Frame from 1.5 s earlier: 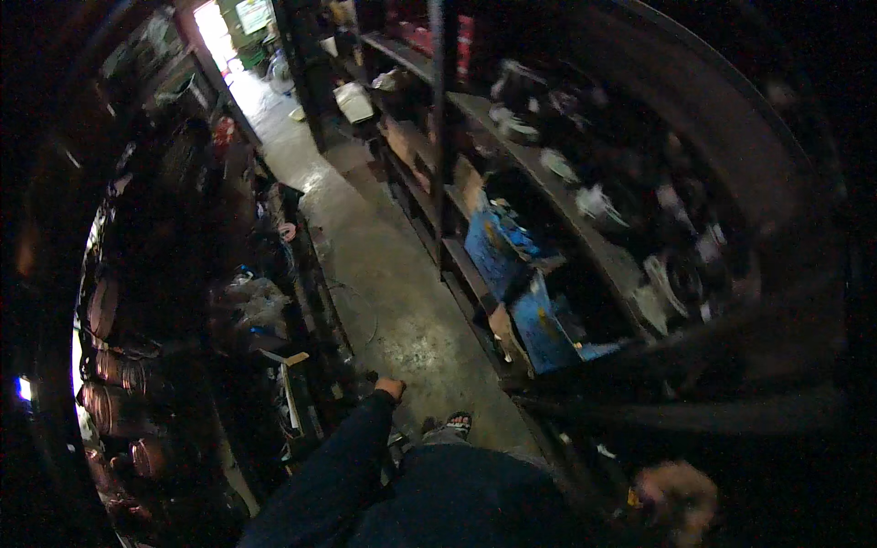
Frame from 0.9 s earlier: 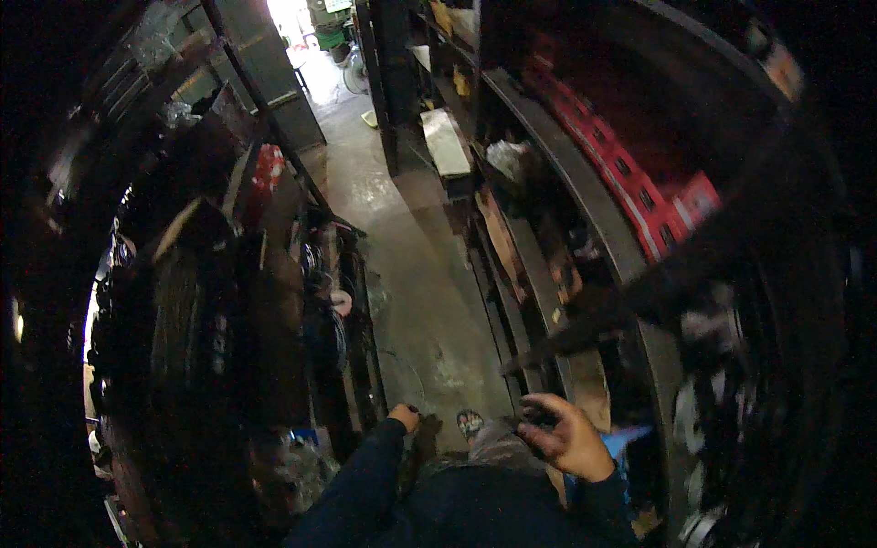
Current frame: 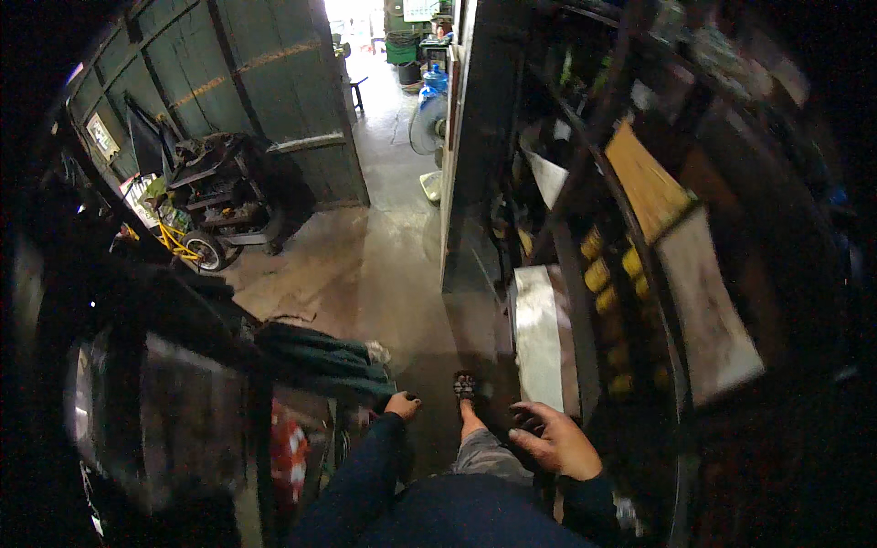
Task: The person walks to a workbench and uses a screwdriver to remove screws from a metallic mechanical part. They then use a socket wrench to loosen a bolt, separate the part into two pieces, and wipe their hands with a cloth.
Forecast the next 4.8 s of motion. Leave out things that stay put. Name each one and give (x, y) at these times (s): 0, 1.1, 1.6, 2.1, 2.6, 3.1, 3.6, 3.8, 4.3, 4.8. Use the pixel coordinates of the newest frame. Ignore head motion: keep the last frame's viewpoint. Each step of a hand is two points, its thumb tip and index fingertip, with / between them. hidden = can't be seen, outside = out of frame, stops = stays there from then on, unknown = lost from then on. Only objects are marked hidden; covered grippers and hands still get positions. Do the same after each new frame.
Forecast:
silver metal starter motor housing: hidden hidden hidden (261, 77) (261, 77) (261, 77) (261, 77) (261, 77) (262, 80) (234, 84)
left hand: (420, 401)/(412, 399) (310, 248)/(310, 248) (322, 218)/(322, 219) (351, 175)/(351, 181) (371, 160)/(370, 165) (317, 116)/(317, 121) (270, 82)/(267, 95) (262, 79)/(254, 93) (265, 85)/(256, 91) (229, 95)/(236, 93)
right hand: (510, 435)/(515, 411) (384, 117)/(389, 120) (378, 77)/(379, 82) (362, 88)/(360, 90) (373, 74)/(373, 79) (389, 86)/(393, 89) (375, 90)/(377, 93) (373, 89)/(374, 91) (337, 95)/(339, 96) (318, 102)/(320, 104)

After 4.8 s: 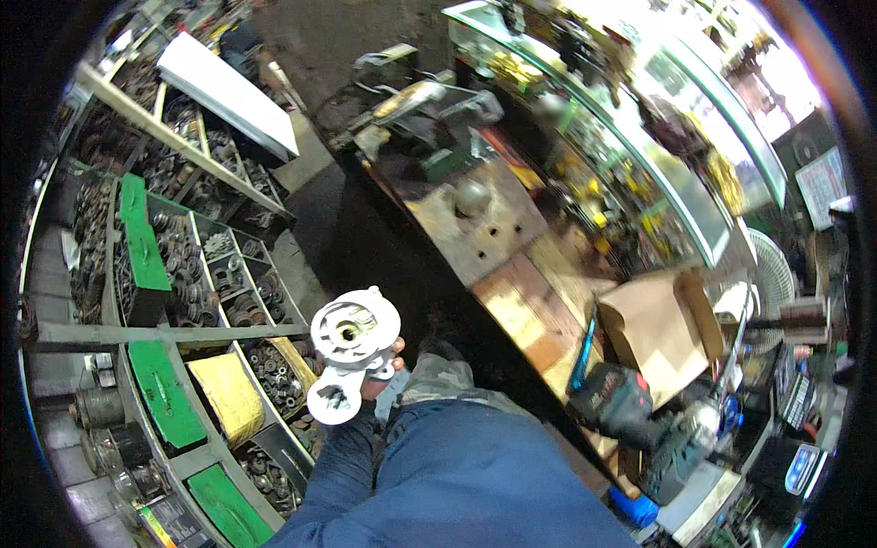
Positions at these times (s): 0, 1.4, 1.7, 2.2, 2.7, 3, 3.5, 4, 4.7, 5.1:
silver metal starter motor housing: (352, 348) (235, 101) (248, 82) (279, 61) (298, 22) (309, 15) hidden hidden hidden (235, 60)
left hand: (324, 343)/(369, 312) (217, 127)/(237, 116) (232, 101)/(249, 96) (270, 63)/(290, 64) (295, 33)/(309, 32) (315, 19)/(330, 19) outside outside (208, 7)/(224, 7) (258, 44)/(283, 44)
right hand: (561, 456)/(560, 460) (366, 206)/(371, 213) (351, 193)/(356, 201) (330, 181)/(333, 190) (283, 184)/(286, 196) (285, 204)/(288, 217) (332, 275)/(337, 291) (376, 309)/(386, 327) (579, 359)/(594, 364) (562, 344)/(574, 364)

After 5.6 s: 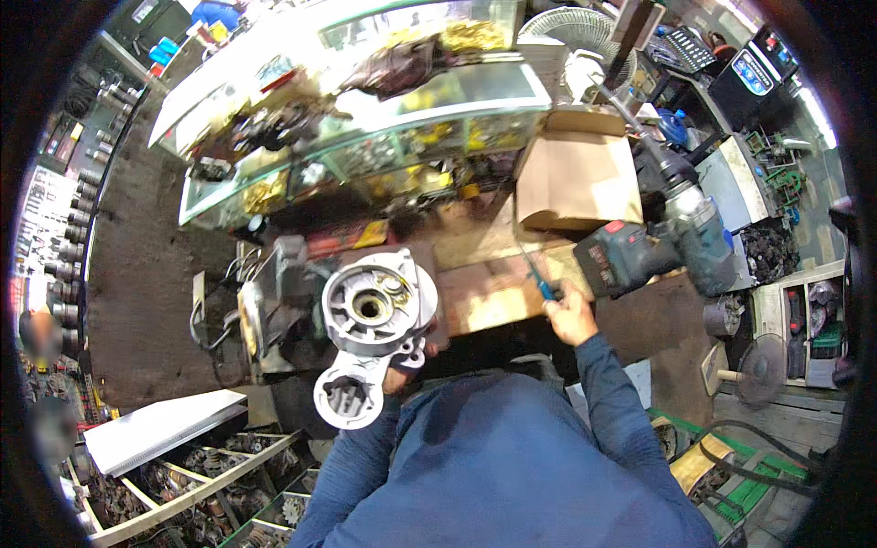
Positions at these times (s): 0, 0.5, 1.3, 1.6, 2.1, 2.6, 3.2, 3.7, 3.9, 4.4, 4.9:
silver metal starter motor housing: (374, 323) (467, 315) (509, 259) (498, 263) (485, 261) (489, 254) (493, 244) stops
blue-handled screwdriver: (539, 278) (584, 240) (578, 234) (559, 260) (605, 296) (584, 280) (582, 287) (576, 296) (564, 297) (572, 295) (577, 303)
left hand: (344, 315)/(387, 288) (398, 299)/(446, 271) (496, 253)/(478, 231) (465, 219)/(456, 227) (502, 221)/(481, 206) (492, 220)/(462, 196) (498, 281)/(480, 212) (496, 275)/(485, 225) stops
right hand: (545, 306)/(547, 291) (571, 299)/(564, 279) (542, 297)/(543, 271) (521, 313)/(532, 288) (584, 341)/(584, 321) (560, 320)/(561, 304) (557, 326)/(559, 314) (547, 319)/(540, 318) (541, 316)/(533, 315) (543, 313)/(534, 322) (548, 310)/(531, 322)

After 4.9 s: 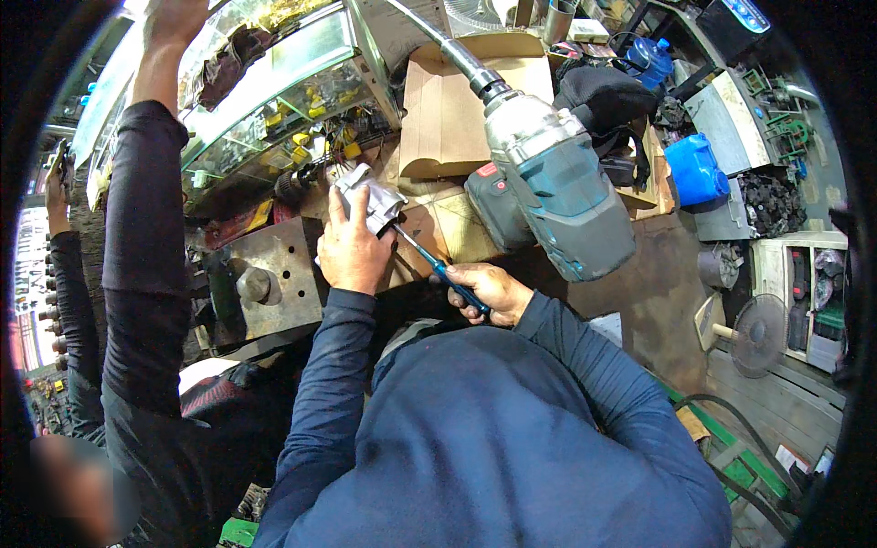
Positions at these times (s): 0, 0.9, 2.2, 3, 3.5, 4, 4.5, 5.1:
silver metal starter motor housing: (375, 201) (371, 204) (379, 215) (371, 220) (373, 254) (376, 254) (380, 249) (387, 252)
blue-handled screwdriver: (440, 270) (441, 270) (432, 259) (440, 231) (362, 224) (306, 265) (316, 263) (302, 257)
left hand: (388, 230)/(362, 187) (385, 229)/(351, 181) (375, 171)/(365, 169) (379, 236)/(356, 211) (398, 288)/(335, 237) (399, 277)/(353, 231) (398, 272)/(358, 226) (396, 293)/(363, 230)
right hand: (448, 269)/(433, 282) (447, 283)/(440, 284) (446, 264)/(442, 280) (466, 279)/(464, 232) (368, 241)/(362, 198) (319, 304)/(358, 307) (330, 306)/(365, 312) (316, 283)/(328, 284)

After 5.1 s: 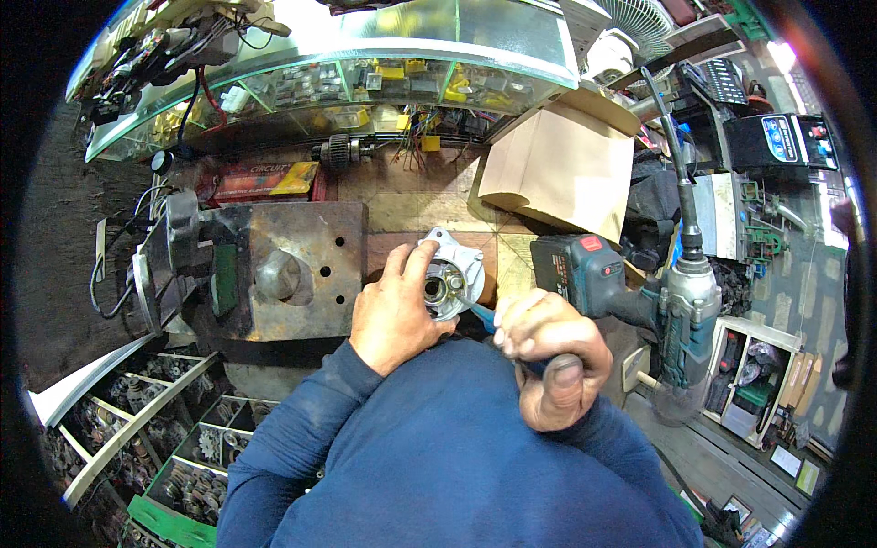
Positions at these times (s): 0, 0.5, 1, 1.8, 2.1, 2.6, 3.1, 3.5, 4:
blue-handled screwdriver: (486, 318) (478, 282) (486, 286) (547, 328) (551, 271) (529, 261) (497, 222) (530, 213) (519, 203)
left hand: (446, 320)/(429, 243) (437, 324)/(424, 250) (432, 335)/(424, 256) (442, 310)/(422, 237) (458, 305)/(415, 229) (461, 307)/(426, 223) (455, 251)/(465, 229) (470, 253)/(469, 236) (463, 271)/(473, 242)
right hand: (557, 378)/(516, 358) (554, 386)/(509, 360) (566, 396)/(512, 381) (587, 377)/(510, 363) (580, 210)/(507, 246) (571, 194)/(492, 199) (540, 148)/(490, 148) (479, 198)/(507, 140) (464, 208)/(483, 158)

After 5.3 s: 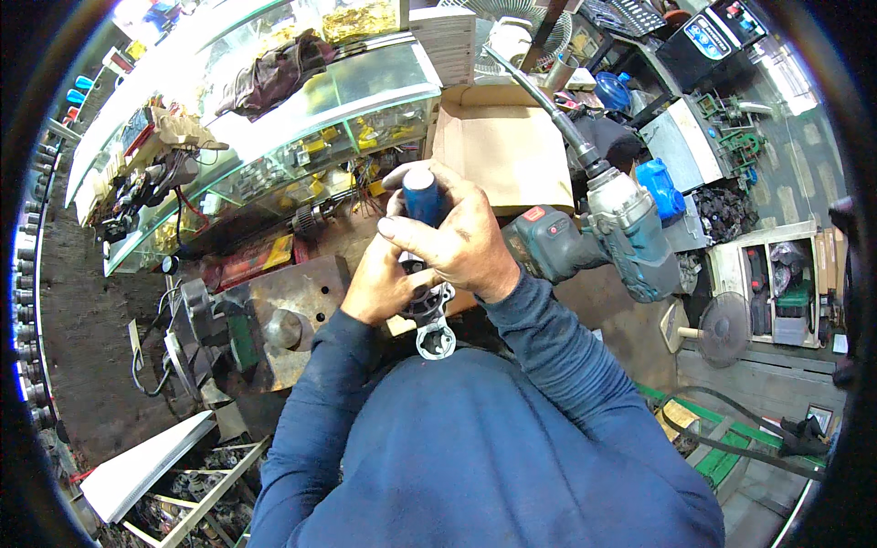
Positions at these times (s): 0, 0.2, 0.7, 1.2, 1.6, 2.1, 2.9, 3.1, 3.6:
silver metal starter motor housing: (432, 301) (433, 301) (434, 299) (433, 302) (434, 302) (422, 296) (416, 295) (411, 291) (415, 286)
blue-handled screwdriver: (423, 205) (417, 205) (426, 202) (407, 213) (420, 209) (497, 222) (442, 238) (426, 245) (438, 239)
left hand: (431, 267)/(427, 231) (436, 263)/(422, 213) (432, 277)/(436, 239) (427, 268)/(424, 232) (426, 286)/(429, 262) (428, 266)/(424, 251) (399, 247)/(397, 232) (435, 293)/(397, 248) (430, 282)/(404, 251)
right hand: (382, 227)/(391, 193) (381, 229)/(390, 195) (385, 229)/(398, 192) (383, 239)/(392, 199) (390, 234)/(399, 206) (486, 209)/(473, 171) (468, 176)/(442, 209) (445, 175)/(431, 216) (443, 188)/(432, 227)

